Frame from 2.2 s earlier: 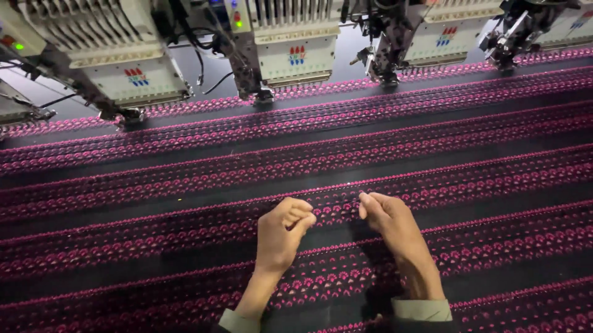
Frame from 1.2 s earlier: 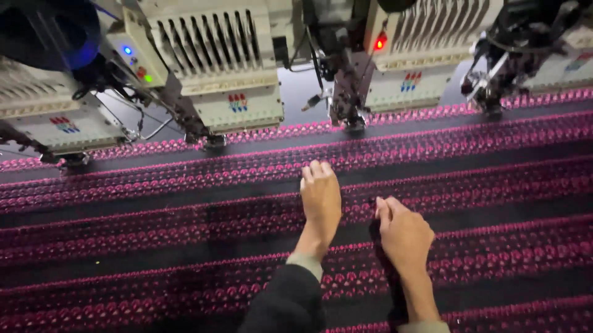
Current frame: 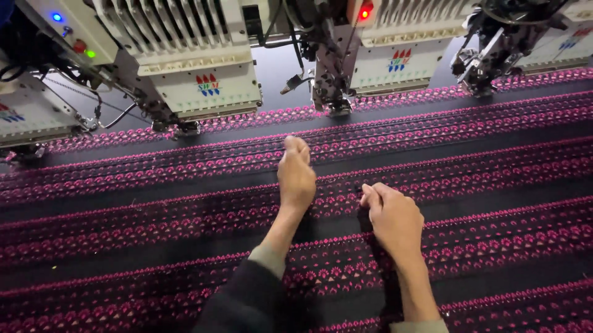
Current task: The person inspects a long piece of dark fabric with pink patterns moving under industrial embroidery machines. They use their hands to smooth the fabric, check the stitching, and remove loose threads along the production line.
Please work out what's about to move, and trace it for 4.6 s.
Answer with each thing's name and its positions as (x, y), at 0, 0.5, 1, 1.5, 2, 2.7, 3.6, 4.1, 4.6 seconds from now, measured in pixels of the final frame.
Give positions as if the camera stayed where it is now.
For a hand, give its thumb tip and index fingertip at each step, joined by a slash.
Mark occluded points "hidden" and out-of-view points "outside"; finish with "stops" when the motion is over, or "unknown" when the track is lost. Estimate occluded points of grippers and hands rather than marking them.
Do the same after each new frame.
left hand: (305, 152)/(307, 151) (316, 295)/(314, 304) unknown
right hand: (370, 187)/(366, 205) (353, 249)/(340, 263) unknown

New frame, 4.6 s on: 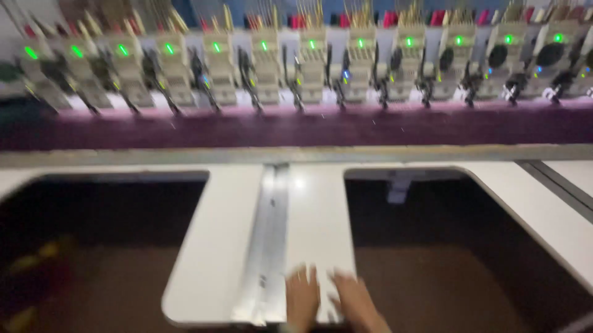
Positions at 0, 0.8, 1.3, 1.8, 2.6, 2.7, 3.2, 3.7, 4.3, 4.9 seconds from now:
left hand: (317, 284)/(315, 267) (382, 156)/(378, 145) (372, 124)/(367, 115) (349, 119)/(343, 111) (279, 106)/(278, 102) (277, 105)/(277, 102) (266, 100)/(268, 101) (268, 98)/(269, 99) (278, 100)/(280, 100) (268, 102)/(268, 103)
right hand: (331, 297)/(330, 276) (390, 154)/(387, 144) (380, 122)/(379, 117) (353, 120)/(356, 114) (290, 105)/(292, 102) (290, 105)/(292, 102) (290, 107)/(292, 104) (290, 107)/(291, 104) stops

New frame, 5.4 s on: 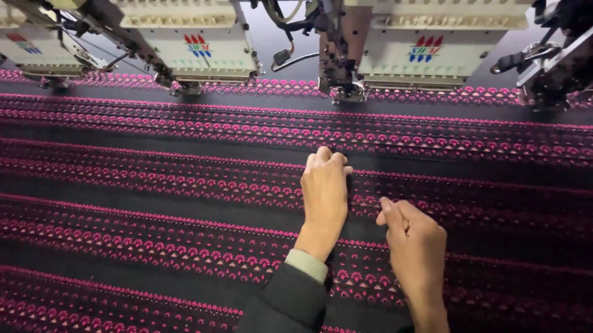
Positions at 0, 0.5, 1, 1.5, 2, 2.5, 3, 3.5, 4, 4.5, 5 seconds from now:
small wad of loose black thread: (383, 198) (384, 199) (390, 197) (364, 215) (337, 235) hidden hidden hidden (313, 199) (309, 196) (313, 192)
left hand: (345, 163)/(342, 167) (335, 149)/(334, 149) (262, 158)/(267, 150) (360, 233)/(368, 238) (319, 234)/(325, 233) (310, 238)/(319, 234) (312, 228)/(311, 224) (277, 208)/(276, 200) (249, 159)/(250, 162) (247, 148)/(254, 140) (217, 197)/(222, 183)
right hand: (387, 200)/(380, 229) (387, 202)/(379, 227) (390, 202)/(378, 222) (384, 206)/(333, 214) (344, 231)/(352, 255) (357, 214)/(356, 240) (332, 224)/(328, 233) (331, 215)/(336, 227) (315, 197)/(320, 215) (310, 197)/(315, 211) (315, 195)/(320, 208)

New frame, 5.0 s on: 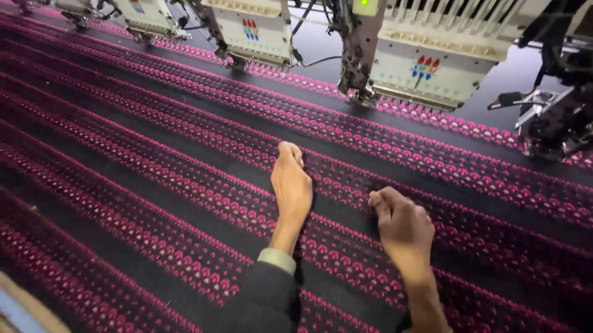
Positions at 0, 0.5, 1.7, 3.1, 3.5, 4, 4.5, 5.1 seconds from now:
small wad of loose black thread: (372, 192) hidden hidden hidden hidden hidden outside outside
left hand: (289, 173)/(298, 161) (354, 313)/(363, 319) outside outside outside outside outside outside
right hand: (375, 195)/(375, 208) (357, 252)/(342, 253) outside outside outside outside outside outside

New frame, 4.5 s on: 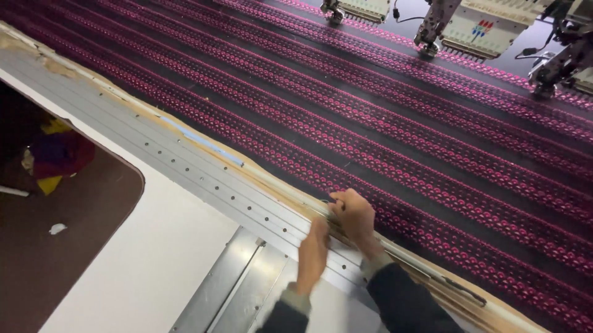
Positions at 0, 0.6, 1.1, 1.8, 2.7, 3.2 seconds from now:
small wad of loose black thread: (338, 203) (349, 242) (361, 281) (409, 302) hidden hidden
left hand: (321, 224)/(325, 237) (313, 236)/(325, 240) (340, 204)/(341, 205) (356, 196)/(363, 198) (352, 199)/(347, 194) (353, 191)/(343, 188)
right hand: (338, 202)/(332, 196) (345, 197)/(345, 204) (361, 284)/(368, 293) (409, 304)/(416, 321) (394, 283)/(395, 248) (374, 247)/(376, 226)

